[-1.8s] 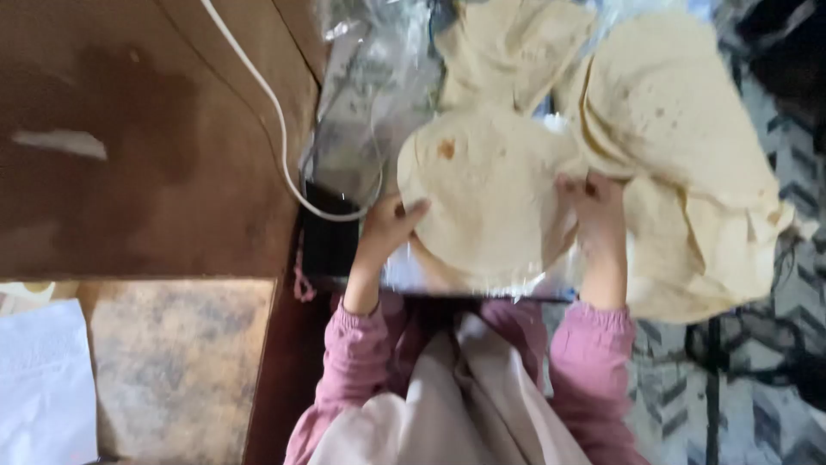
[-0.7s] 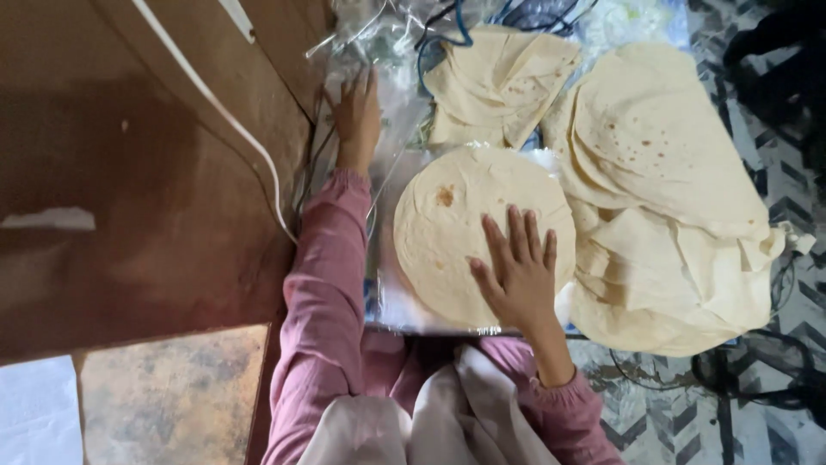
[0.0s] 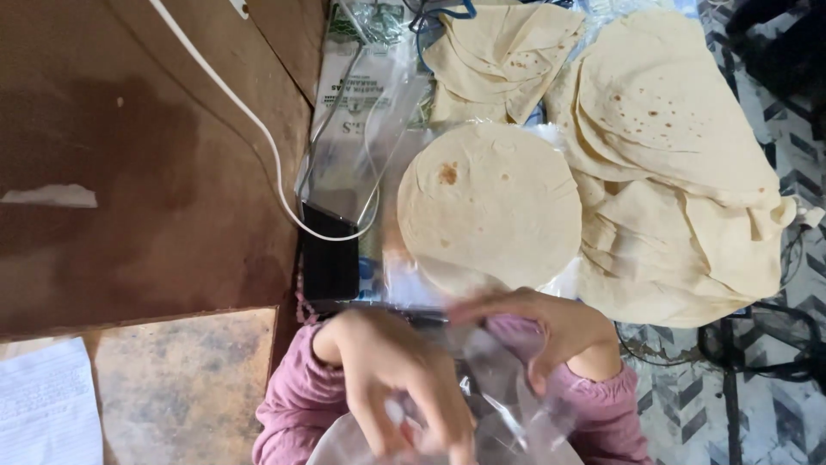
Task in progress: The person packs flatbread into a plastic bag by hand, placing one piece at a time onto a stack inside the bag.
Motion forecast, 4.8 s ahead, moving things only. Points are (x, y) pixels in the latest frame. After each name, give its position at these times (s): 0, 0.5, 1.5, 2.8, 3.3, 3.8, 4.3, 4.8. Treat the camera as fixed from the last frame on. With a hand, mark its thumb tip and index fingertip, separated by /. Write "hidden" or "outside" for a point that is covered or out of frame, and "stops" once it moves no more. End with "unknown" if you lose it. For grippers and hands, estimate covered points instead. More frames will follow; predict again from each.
clear plastic sheet: (497, 394) (469, 214) (485, 215) (489, 221) stops
round flatbread: (674, 106) (674, 106) (674, 106) (666, 123) (712, 137) (609, 168) (488, 204) (491, 173)
left hand: outside/(410, 439) (418, 157)/(401, 139) (406, 252)/(374, 211) (496, 231)/(471, 178) (501, 229)/(476, 179) (497, 225)/(471, 174) (373, 182)/(427, 169) (420, 168)/(437, 162)
right hand: (537, 390)/(472, 297) (536, 198)/(525, 162) (575, 235)/(597, 199) (600, 126)/(609, 108) (791, 139)/(763, 105) unknown

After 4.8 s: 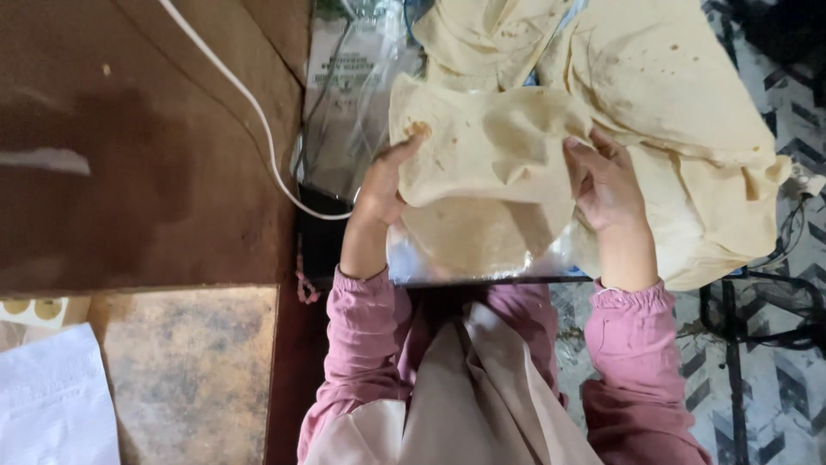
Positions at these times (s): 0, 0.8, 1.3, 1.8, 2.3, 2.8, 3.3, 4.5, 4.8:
round flatbread: (488, 145) (489, 180) (493, 188) stops
clear plastic sheet: hidden hidden hidden (368, 111) (370, 116) (389, 110) (378, 93) (546, 150) (513, 181)
left hand: (417, 143)/(434, 137) (432, 236)/(391, 193) (446, 210)/(435, 179) (357, 144)/(352, 134) (337, 148)/(327, 116) (388, 151)/(353, 117) (396, 129)/(381, 118) (326, 61)/(315, 63) (359, 90)/(360, 80)
right hand: (575, 147)/(571, 134) (564, 211)/(596, 167) (501, 224)/(520, 178) (500, 216)/(517, 173) (496, 218)/(511, 176) (380, 130)/(385, 111) (386, 122)/(386, 128) (640, 134)/(643, 115) (551, 196)/(556, 152)

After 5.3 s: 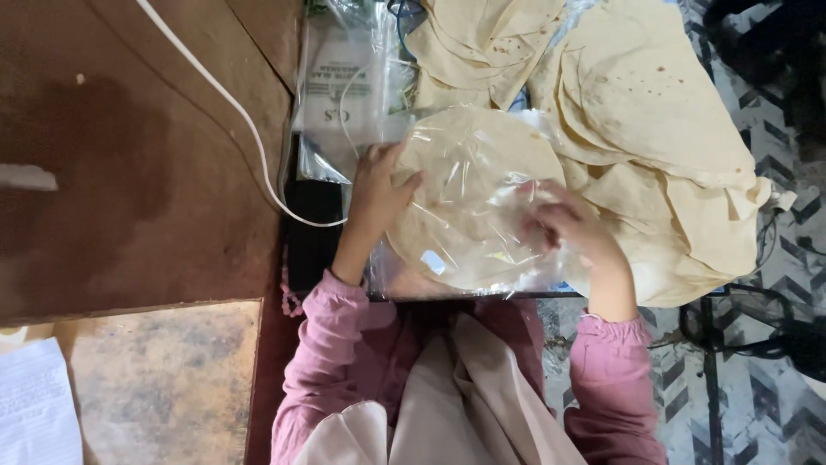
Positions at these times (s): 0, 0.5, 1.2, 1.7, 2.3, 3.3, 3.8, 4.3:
clear plastic sheet: (471, 200) (474, 205) (475, 183) (465, 197) (469, 199) (474, 206) stops
round flatbread: (652, 90) (652, 90) (652, 90) (652, 90) (652, 90) (672, 94) (733, 114) (686, 235)
left hand: (423, 172)/(404, 143) (445, 189)/(427, 132) (401, 190)/(402, 203) (394, 225)/(386, 240) (399, 248)/(377, 241) (488, 225)/(467, 169) (489, 228)/(464, 171) (486, 232)/(480, 163)
right hand: (537, 213)/(520, 197) (606, 184)/(600, 185) (576, 138)/(569, 141) (549, 125)/(559, 121) (559, 202)/(580, 172) (598, 119)/(614, 90) (801, 119)/(769, 86) outside/(796, 160)

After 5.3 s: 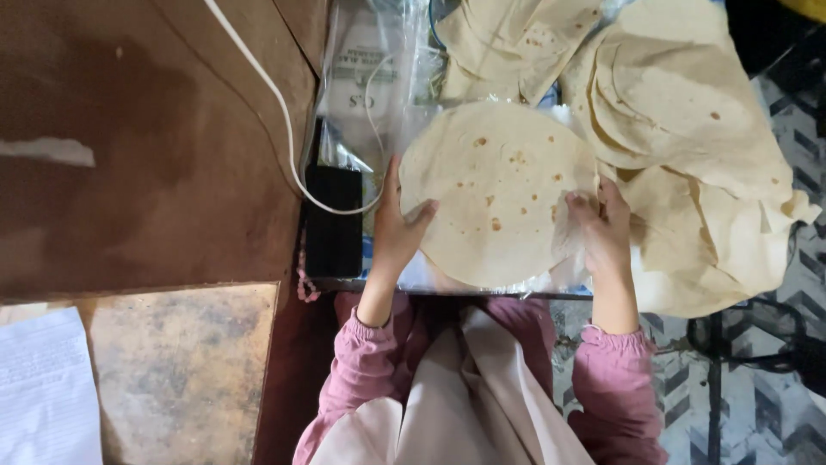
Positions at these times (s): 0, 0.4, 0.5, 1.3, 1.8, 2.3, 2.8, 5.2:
clear plastic sheet: hidden hidden (367, 96) (420, 133) (387, 252) (500, 197) (494, 192) (491, 176)
round flatbread: (690, 110) (690, 110) (690, 110) (690, 110) (690, 110) (690, 110) (690, 110) (680, 222)
left hand: (437, 205)/(395, 155) (369, 144)/(342, 125) (370, 139)/(338, 122) (480, 169)/(470, 115) (418, 223)/(438, 199) (426, 194)/(424, 201) (416, 213)/(408, 212) (468, 189)/(486, 177)
right hand: (572, 201)/(582, 176) (525, 218)/(548, 174) (508, 227)/(530, 179) (475, 114)/(470, 99) (489, 285)/(480, 293) (581, 172)/(586, 174) (576, 222)/(601, 187) outside

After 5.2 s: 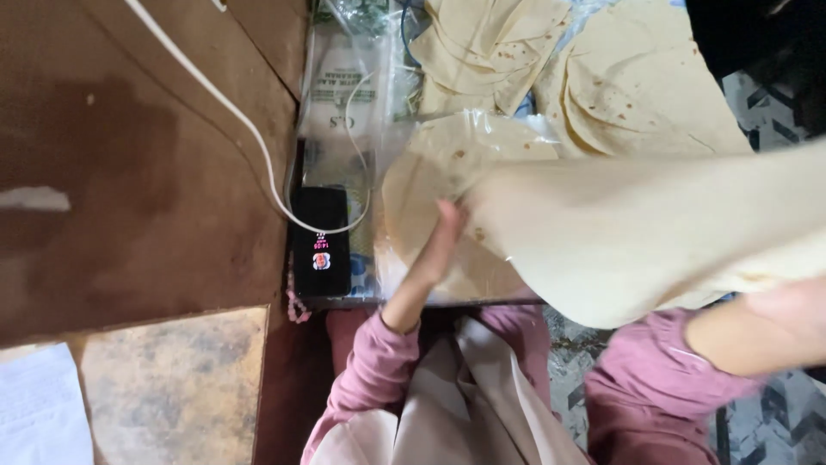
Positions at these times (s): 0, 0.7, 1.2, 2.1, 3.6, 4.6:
round flatbread: (645, 232) (474, 206) stops
clear plastic sheet: hidden hidden hidden (349, 95) (430, 116) (530, 172)
left hand: (442, 209)/(461, 194) (409, 175)/(392, 138) (401, 173)/(375, 141) (354, 123)/(328, 101) (408, 175)/(384, 147) (300, 99)/(295, 98)
right hand: outside (551, 190)/(560, 163) (565, 191)/(575, 166) (470, 223)/(480, 179) (460, 103)/(451, 110) (730, 125)/(704, 121)

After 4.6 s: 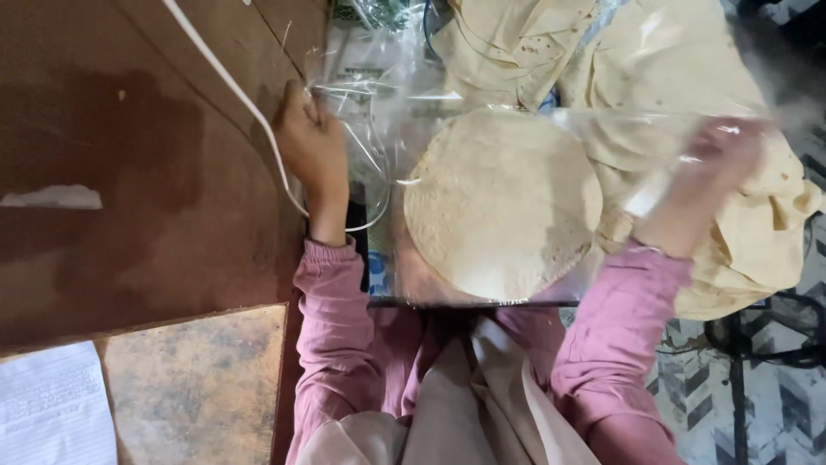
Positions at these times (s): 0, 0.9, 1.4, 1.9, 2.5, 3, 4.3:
clear plastic sheet: (555, 174) (492, 205) (500, 207) (497, 200) (503, 205) (519, 200) (519, 200)
round flatbread: (684, 84) (684, 84) (684, 84) (684, 84) (684, 84) (684, 84) (601, 310)
left hand: (323, 96)/(318, 95) (348, 116)/(424, 109) (445, 159)/(435, 148) (412, 121)/(406, 124) (407, 240)/(384, 208) (439, 210)/(422, 165) (499, 260)/(503, 233)
right hand: (766, 130)/(737, 125) (564, 128)/(557, 129) (561, 148)/(553, 135) (579, 156)/(575, 160) (587, 256)/(604, 208) (627, 178)/(649, 150) (770, 258)/(798, 203)

